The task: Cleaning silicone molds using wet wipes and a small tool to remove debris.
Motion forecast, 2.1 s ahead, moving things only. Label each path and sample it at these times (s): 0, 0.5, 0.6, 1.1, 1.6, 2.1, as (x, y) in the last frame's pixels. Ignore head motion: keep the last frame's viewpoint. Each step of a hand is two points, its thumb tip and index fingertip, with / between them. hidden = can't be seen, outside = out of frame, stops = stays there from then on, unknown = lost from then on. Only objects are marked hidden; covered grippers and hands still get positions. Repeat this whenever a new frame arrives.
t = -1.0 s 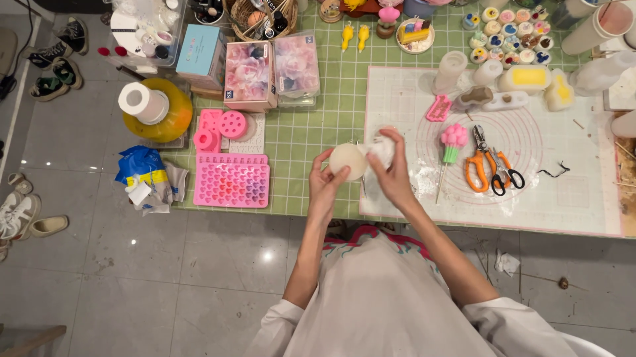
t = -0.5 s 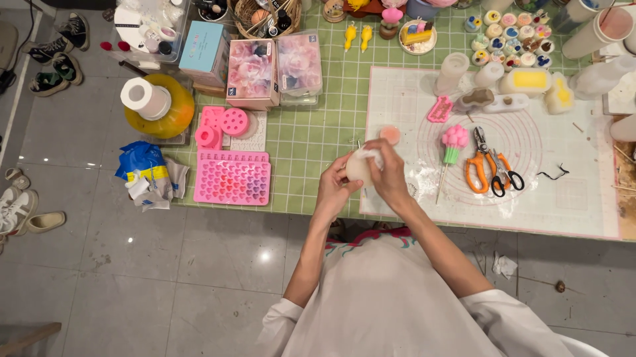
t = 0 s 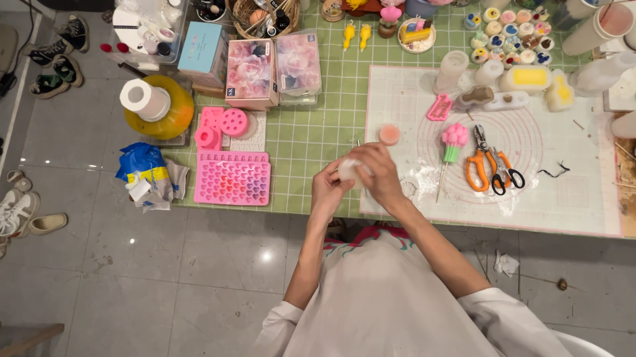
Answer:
crumpled white wet wipe: (358, 167) (379, 163) (384, 164) (374, 177) (364, 181) (373, 176)
left hand: (354, 182)/(348, 156) (347, 183)/(342, 159) (343, 182)/(338, 158) (335, 174)/(331, 153) stops
right hand: (359, 165)/(352, 154) (371, 163)/(370, 159) (375, 161)/(373, 154) (368, 176)/(366, 168) (359, 179)/(355, 170) (372, 175)/(366, 172)

